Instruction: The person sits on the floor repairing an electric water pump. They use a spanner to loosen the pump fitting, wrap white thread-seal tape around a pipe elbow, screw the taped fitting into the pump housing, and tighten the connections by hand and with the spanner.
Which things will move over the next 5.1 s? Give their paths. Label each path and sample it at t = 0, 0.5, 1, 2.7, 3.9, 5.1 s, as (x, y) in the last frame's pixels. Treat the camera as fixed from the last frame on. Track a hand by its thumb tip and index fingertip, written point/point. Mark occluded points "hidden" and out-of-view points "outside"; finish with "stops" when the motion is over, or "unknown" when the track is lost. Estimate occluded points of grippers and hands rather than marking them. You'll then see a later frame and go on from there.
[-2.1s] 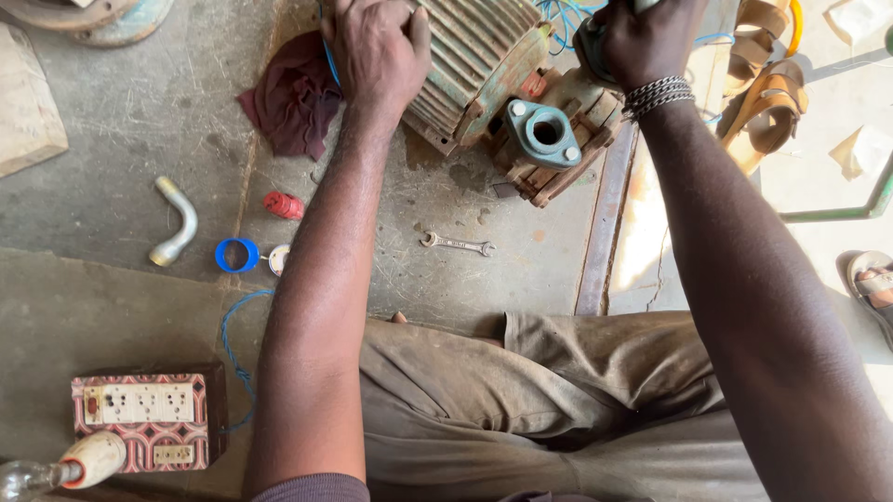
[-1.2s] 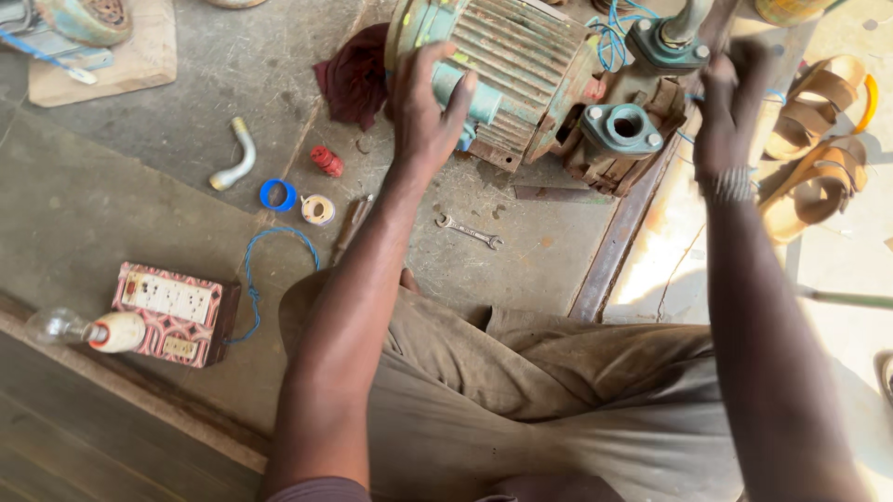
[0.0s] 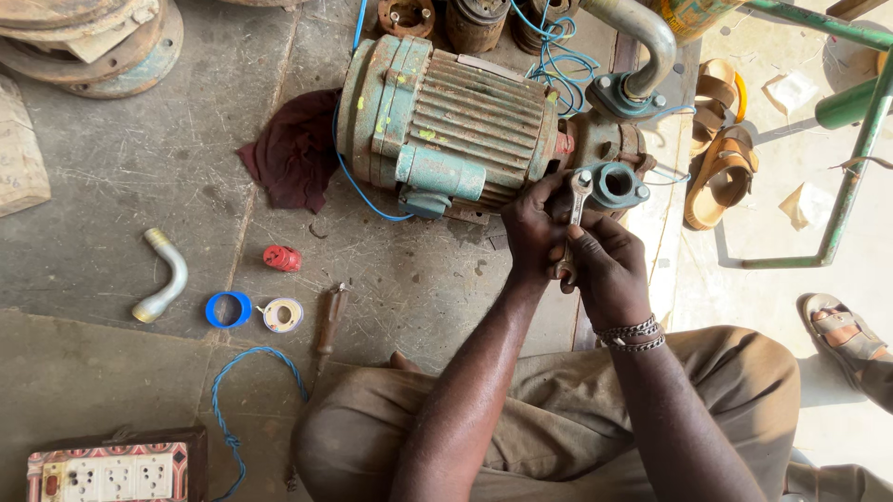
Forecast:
steel open-ended spanner: (573, 230) (541, 164) (573, 228) (556, 224) (566, 224) (600, 156)
left hand: (577, 193)/(570, 171) (502, 175)/(521, 155) (560, 187)/(551, 168) (542, 185)/(521, 172) (580, 203)/(571, 186) (580, 173)/(586, 175)
right hand: (575, 229)/(562, 224) (543, 164)/(531, 157) (576, 226)/(560, 233) (559, 225)/(541, 224) (567, 205)/(549, 210) (589, 153)/(590, 142)

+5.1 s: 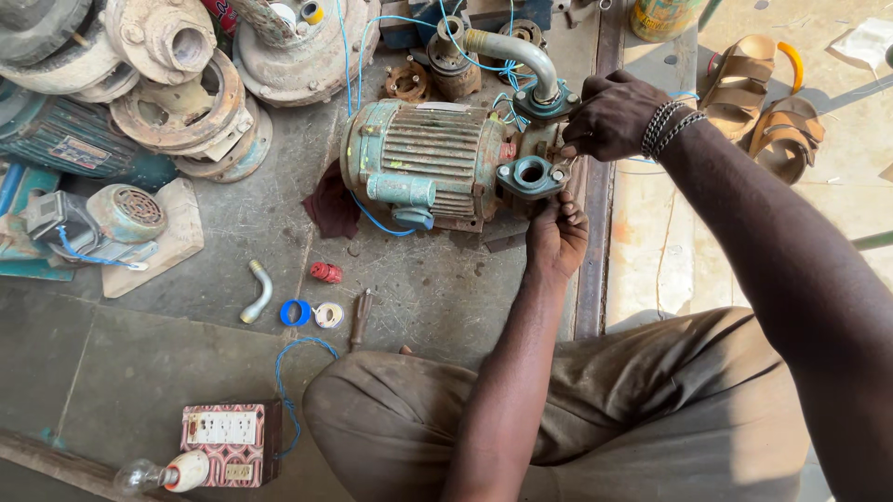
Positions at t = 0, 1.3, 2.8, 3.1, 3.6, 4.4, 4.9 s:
steel open-ended spanner: (567, 156) (589, 164) (628, 228) (534, 266) (511, 279) stops
left hand: (554, 175)/(561, 176) (609, 193)/(608, 188) (602, 195)/(612, 203) (533, 260)/(520, 259) (340, 280)/(334, 275) (347, 319)/(327, 316) (318, 305)/(299, 290)
right hand: (566, 156)/(571, 146) (608, 173)/(613, 150) (643, 233)/(658, 235) (543, 279)/(533, 269) (559, 245)/(560, 237) (571, 308)/(572, 297) (572, 305)/(578, 298)

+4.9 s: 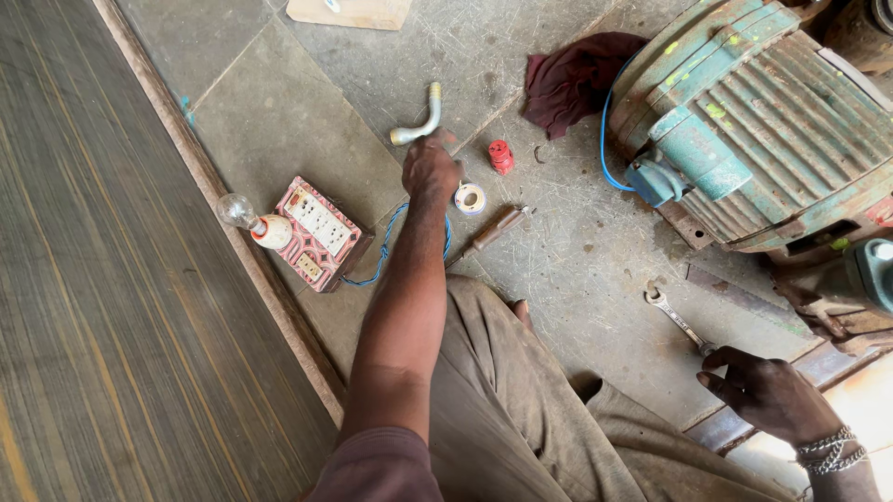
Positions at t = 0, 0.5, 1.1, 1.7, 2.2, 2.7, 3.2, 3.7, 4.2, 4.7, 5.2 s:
galvanized pipe elbow: (430, 124) (432, 124) (423, 111) (425, 5) (496, 63) (728, 310) (706, 226) (721, 266) (721, 261) (723, 252) (703, 233)
roll of thread-seal tape: (469, 198) (469, 198) (469, 198) (490, 211) (798, 337) (820, 343) (835, 340) (785, 296) (776, 297) (805, 287) (854, 251)
left hand: (457, 168)/(450, 140) (440, 164)/(430, 134) (426, 127)/(414, 82) (478, 46)/outside (553, 70)/(528, 54) (776, 355)/(825, 295) (761, 263)/(766, 233) (739, 355)/(802, 278) (740, 358)/(818, 285) (793, 330)/(805, 282) (781, 296)/(764, 266)
right hand: (697, 377)/(706, 373) (695, 378)/(703, 374) (635, 355)/(636, 338) (487, 231)/(500, 205) (779, 364)/(836, 323) (785, 360)/(852, 314) (890, 346)/(871, 305) (881, 361)/(780, 286) outside/(785, 319) outside/(838, 298) (839, 279)/(878, 275)

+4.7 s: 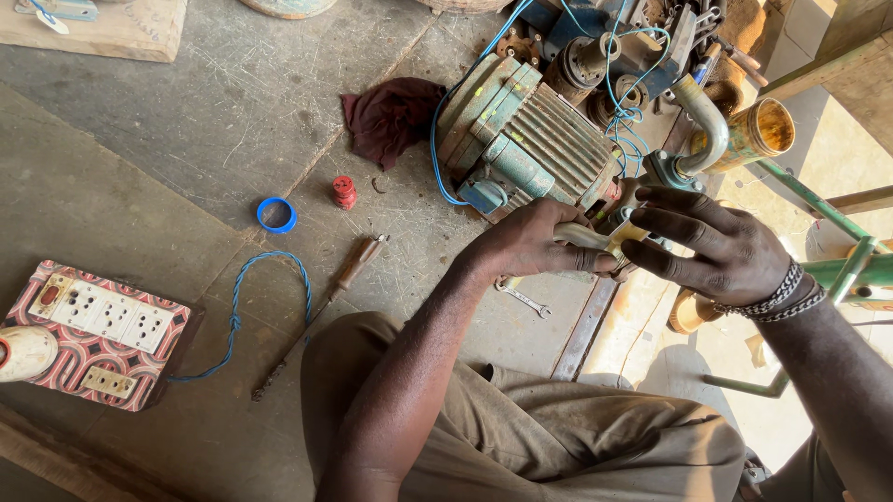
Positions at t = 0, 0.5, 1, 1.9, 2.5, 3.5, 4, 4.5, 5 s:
galvanized pipe elbow: (569, 233) (551, 225) (546, 210) (555, 235) (548, 221) (512, 172) (548, 247) (499, 173) (513, 172)
roll of thread-seal tape: (628, 241) (620, 218) (573, 260) (619, 194) (672, 253) (619, 321) (642, 139) (585, 335) (634, 309)
left hand: (607, 275)/(593, 245) (596, 255)/(572, 240) (590, 226)/(574, 214) (597, 261)/(584, 243) (583, 238)/(565, 217) (537, 179)/(523, 163) (563, 277)/(574, 250) (521, 179)/(505, 159) (520, 170)/(533, 160)
right hand: (664, 280)/(630, 246) (611, 237)/(632, 229) (562, 280)/(569, 262) (597, 255)/(620, 191) (626, 295)/(645, 239) (595, 353)/(598, 324) (624, 218)/(634, 137) (582, 364)/(582, 336) (640, 345)/(643, 312)

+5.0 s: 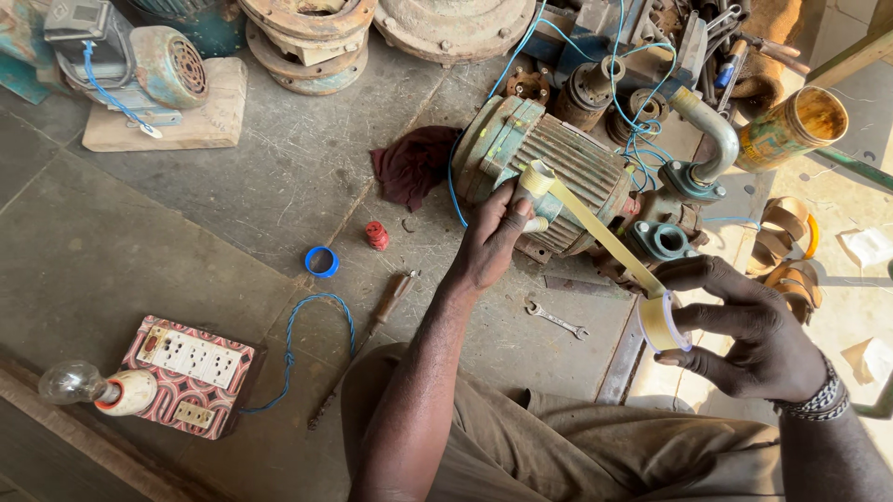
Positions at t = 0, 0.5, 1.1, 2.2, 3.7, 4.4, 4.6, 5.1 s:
galvanized pipe elbow: (525, 199) (503, 199) (506, 213) (526, 198) (534, 212) (529, 222) (534, 221) (541, 205)
roll of thread-seal tape: (661, 323) (636, 272) (618, 270) (620, 256) (597, 253) (592, 249) (593, 244) (585, 245)
left hand: (529, 197)/(544, 186) (549, 213)/(498, 177) (528, 206)/(514, 185) (541, 213)/(530, 189) (563, 234)/(543, 203) (550, 222)/(540, 191) (559, 224)/(550, 214) (558, 216)/(551, 193)
right hand: (668, 360)/(667, 326) (628, 312)/(645, 276) (611, 305)/(626, 272) (612, 280)/(622, 257) (589, 276)/(604, 258) (590, 278)/(603, 254) (597, 274)/(604, 251) (574, 274)/(589, 253)

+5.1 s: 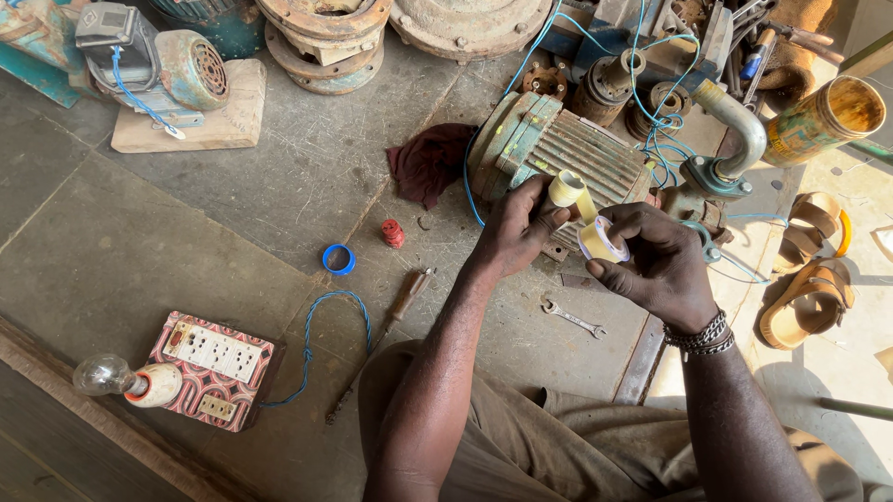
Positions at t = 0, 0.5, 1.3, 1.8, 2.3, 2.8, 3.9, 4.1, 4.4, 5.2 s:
roll of thread-seal tape: (603, 243) (595, 244) (583, 241) (597, 232) (593, 236) (594, 233) (586, 231) (579, 236) (585, 230) (582, 223)
left hand: (575, 213)/(568, 190) (575, 222)/(558, 182) (582, 220)/(567, 183) (567, 219)/(556, 191) (578, 229)/(566, 180) (571, 211)/(557, 174) (577, 227)/(549, 183) (573, 239)/(555, 176) (569, 240)/(568, 173) (562, 213)/(564, 173)
right hand: (592, 272)/(608, 251) (583, 270)/(602, 251) (571, 263)/(594, 245) (583, 258)/(608, 241) (575, 256)/(598, 237) (574, 255)/(598, 236) (564, 255)/(594, 238) (562, 260)/(590, 239) (567, 253)/(598, 237) (569, 246)/(587, 232)

